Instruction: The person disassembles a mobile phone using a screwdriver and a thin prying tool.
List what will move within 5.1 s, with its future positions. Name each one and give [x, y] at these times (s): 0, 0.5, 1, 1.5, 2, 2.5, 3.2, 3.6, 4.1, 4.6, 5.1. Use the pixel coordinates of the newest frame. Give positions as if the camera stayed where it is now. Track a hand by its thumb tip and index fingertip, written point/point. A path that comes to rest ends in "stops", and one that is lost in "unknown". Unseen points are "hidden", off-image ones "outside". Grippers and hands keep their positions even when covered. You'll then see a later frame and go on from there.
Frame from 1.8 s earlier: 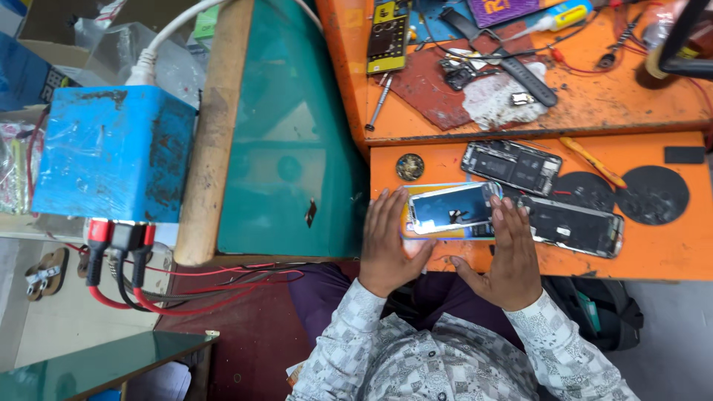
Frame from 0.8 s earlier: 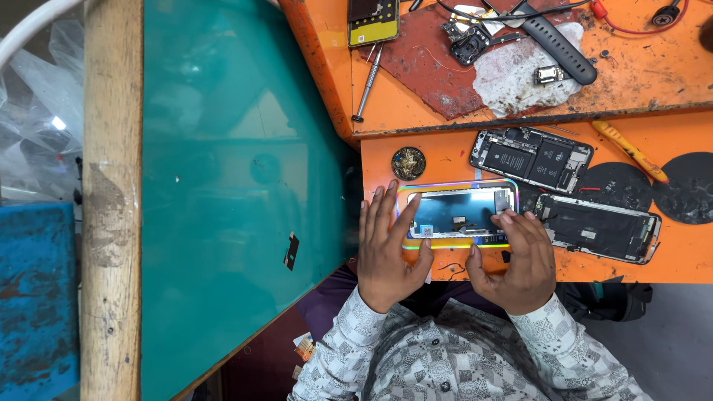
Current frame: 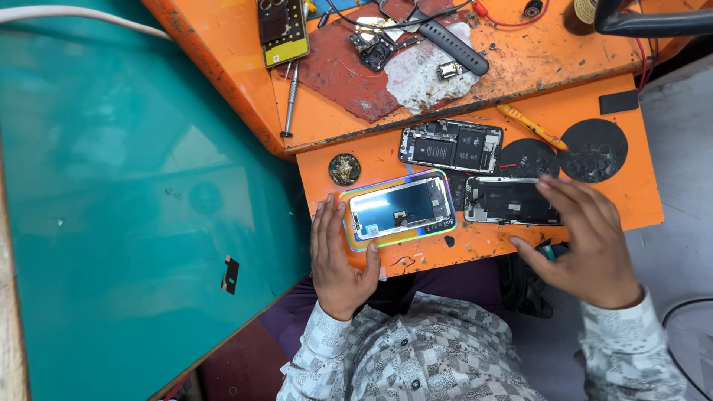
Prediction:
black phone display assembly: [514, 202] [512, 206] [500, 255] [347, 283] [349, 275] [352, 275] [353, 272] [363, 273] [365, 274] stops
light blue screwdriver with yellow cap: hidden hidden hidden hidden hidden hidden [342, 88] [414, 247] [415, 254] stops
left hand: [370, 242]/[340, 202] [372, 244]/[339, 205] [396, 296]/[368, 240] [333, 279]/[363, 228] [311, 268]/[372, 231] [316, 268]/[375, 232] [303, 262]/[367, 219] [317, 253]/[363, 211] [320, 252]/[368, 211] [322, 256]/[368, 213] [330, 265]/[370, 213]
right hand: [522, 242]/[546, 189] [517, 235]/[521, 179] [484, 282]/[504, 214] [378, 174]/[379, 159] [308, 22]/outside [311, 25]/outside [358, 106]/[347, 83] [420, 259]/[411, 232] [416, 265]/[408, 243] stops

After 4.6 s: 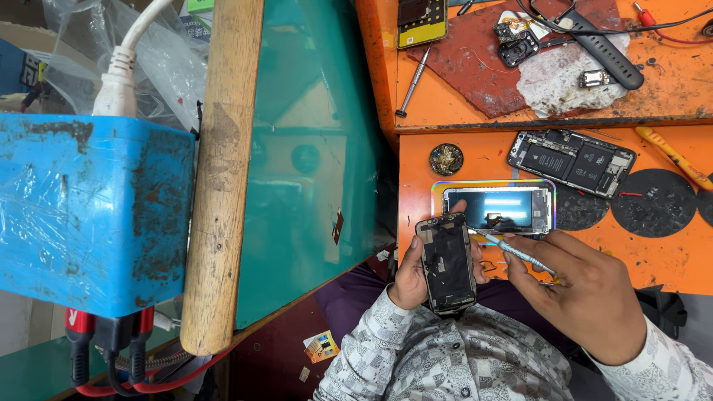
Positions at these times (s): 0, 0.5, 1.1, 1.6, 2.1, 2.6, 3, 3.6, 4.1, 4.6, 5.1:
light blue screwdriver with yellow cap: [515, 252] [519, 251] [506, 237] [508, 240] [507, 238] [506, 237] [584, 208] [535, 123] [526, 121] [531, 210] [508, 243]
left hand: [413, 234]/[462, 205] [423, 244]/[463, 206] [431, 247]/[468, 209] [424, 238]/[469, 206] [424, 238]/[468, 206] [419, 231]/[468, 203] [417, 231]/[464, 202] [417, 232]/[464, 201] [418, 232]/[465, 201] [414, 233]/[465, 204] [421, 238]/[466, 206]
right hand: [513, 265]/[511, 240] [515, 267]/[515, 242] [519, 264]/[508, 242] [507, 258]/[515, 224] [506, 261]/[510, 226] [517, 262]/[514, 234] [572, 217]/[580, 197] [532, 131]/[523, 101] [521, 135]/[513, 87] [518, 223]/[514, 200] [501, 255]/[501, 239]

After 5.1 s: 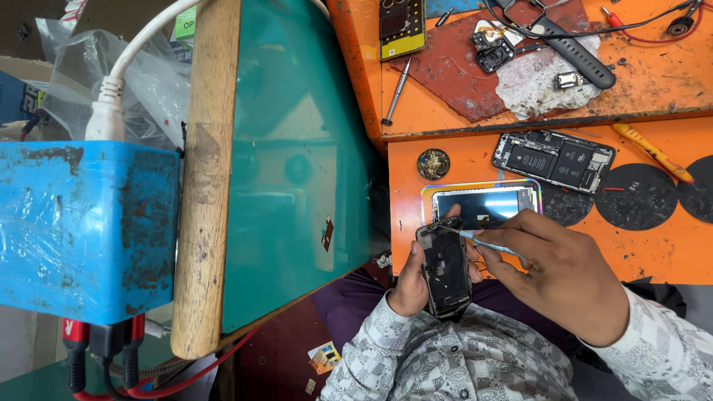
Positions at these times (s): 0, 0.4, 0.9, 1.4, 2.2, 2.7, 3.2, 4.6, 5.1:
light blue screwdriver with yellow cap: [490, 244] [490, 247] [490, 248] [490, 251] [490, 251] [488, 252] [491, 251] [510, 123] [521, 137]
left hand: [410, 243]/[453, 210] [415, 247]/[452, 210] [418, 248]/[452, 210] [428, 251]/[469, 227] [430, 253]/[474, 239] [425, 255]/[473, 236] [422, 254]/[466, 221] [418, 252]/[457, 213] [415, 249]/[456, 211]
right hand: [484, 256]/[483, 240] [484, 262]/[483, 241] [485, 263]/[484, 241] [488, 268]/[490, 247] [493, 274]/[486, 230] [488, 276]/[489, 240] [492, 273]/[491, 241] [509, 137]/[499, 97] [515, 153]/[512, 89]

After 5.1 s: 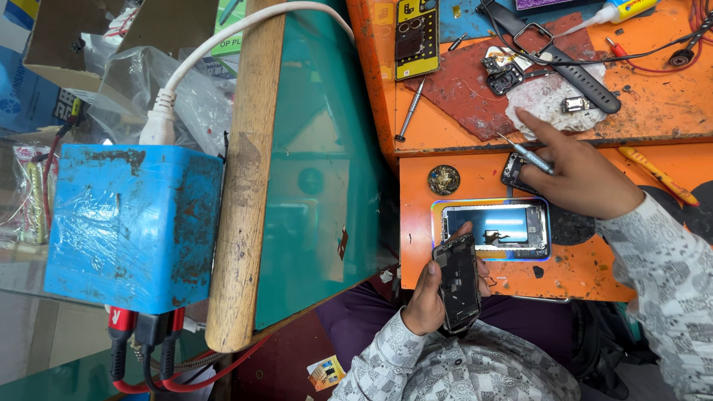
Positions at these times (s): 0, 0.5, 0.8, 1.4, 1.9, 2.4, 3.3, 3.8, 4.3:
light blue screwdriver with yellow cap: [530, 157] [524, 256] [524, 262] [520, 260] [491, 243] [483, 250] [515, 230] [544, 225] [568, 238]
small black earpiece flex cable: hidden hidden hidden hidden [458, 240] [455, 242] [474, 229] [500, 228] [516, 232]
left hand: [428, 262]/[466, 227] [417, 253]/[463, 225] [415, 251]/[461, 223] [417, 255]/[462, 226] [425, 259]/[469, 235] [421, 255]/[470, 236] [417, 252]/[476, 255] [415, 248]/[467, 229] [435, 262]/[477, 241]
right hand: [525, 172]/[521, 112] [514, 265]/[517, 246] [511, 277]/[516, 251] [513, 276]/[512, 249] [473, 262]/[476, 216] [478, 262]/[474, 216] [491, 238]/[487, 214] [517, 239]/[515, 215] [536, 238]/[537, 225]

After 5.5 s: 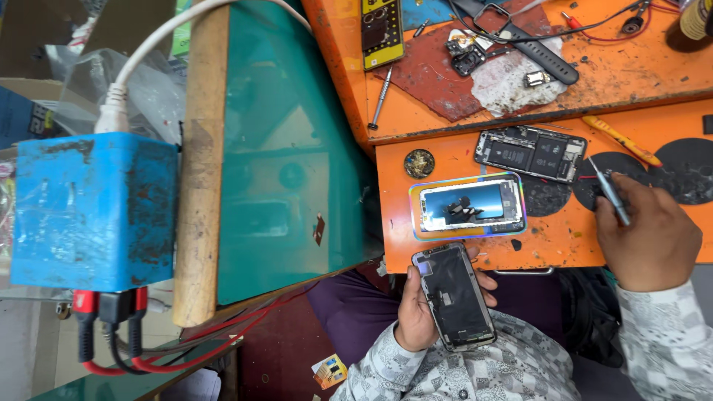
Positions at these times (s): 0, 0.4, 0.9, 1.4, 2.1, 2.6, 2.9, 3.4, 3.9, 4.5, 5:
black phone display assembly: [453, 296] [471, 283] [510, 291] hidden hidden hidden hidden hidden hidden hidden hidden
left hand: [407, 264]/[472, 248] [419, 258]/[472, 230] [481, 298]/[510, 272] [467, 327]/[478, 282] [502, 333]/[511, 306] [501, 329]/[507, 302] [506, 333]/[512, 305] [441, 268]/[434, 253] [436, 236]/[413, 213] [440, 236]/[420, 211] [440, 237]/[422, 215]
right hand: [604, 205]/[617, 185] [605, 221]/[615, 210] [503, 335]/[529, 284] [615, 334]/[634, 329] [547, 331]/[550, 327] [571, 332]/[563, 322] [601, 327]/[597, 309] [533, 315]/[551, 298] [569, 301]/[576, 283] [551, 308]/[558, 308] [553, 316]/[559, 312]

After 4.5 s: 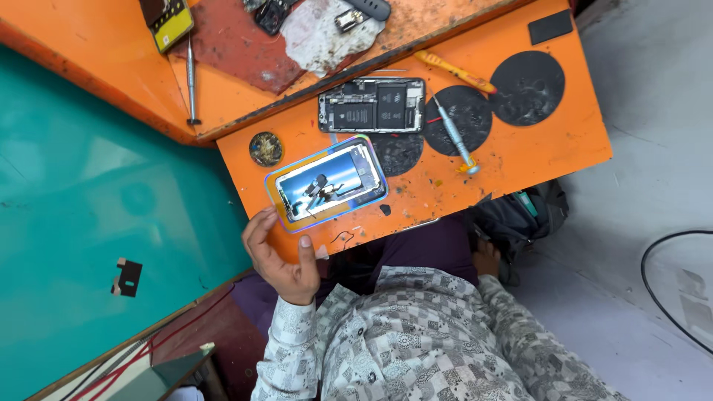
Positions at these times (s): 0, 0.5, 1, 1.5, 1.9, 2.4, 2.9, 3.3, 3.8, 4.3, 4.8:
light blue screwdriver with yellow cap: [455, 136] [455, 136] [455, 136] [455, 136] [443, 129] [468, 133] [480, 119] [466, 124] [467, 124] [472, 125] [353, 134]
small black earpiece flex cable: [317, 188] [317, 188] [317, 188] [317, 188] [317, 188] [317, 188] [314, 189] [316, 184] [316, 186] [293, 203] [288, 209]
left hand: [304, 234]/[273, 215] [304, 235]/[277, 218] [299, 237]/[272, 221] [300, 235]/[270, 220] [293, 236]/[268, 221] [291, 235]/[276, 215] [308, 207]/[321, 172] [313, 201]/[324, 170] [317, 202]/[314, 174] [304, 212]/[287, 187] [298, 219]/[279, 197]
right hand: [466, 243]/[473, 240] [476, 245]/[481, 239] [489, 203]/[499, 207] [460, 153]/[468, 154] [444, 138]/[459, 132] [467, 148]/[474, 148] [482, 127]/[490, 120] [469, 135]/[476, 123] [469, 137]/[479, 130] [473, 137]/[483, 135] [366, 140]/[361, 132]

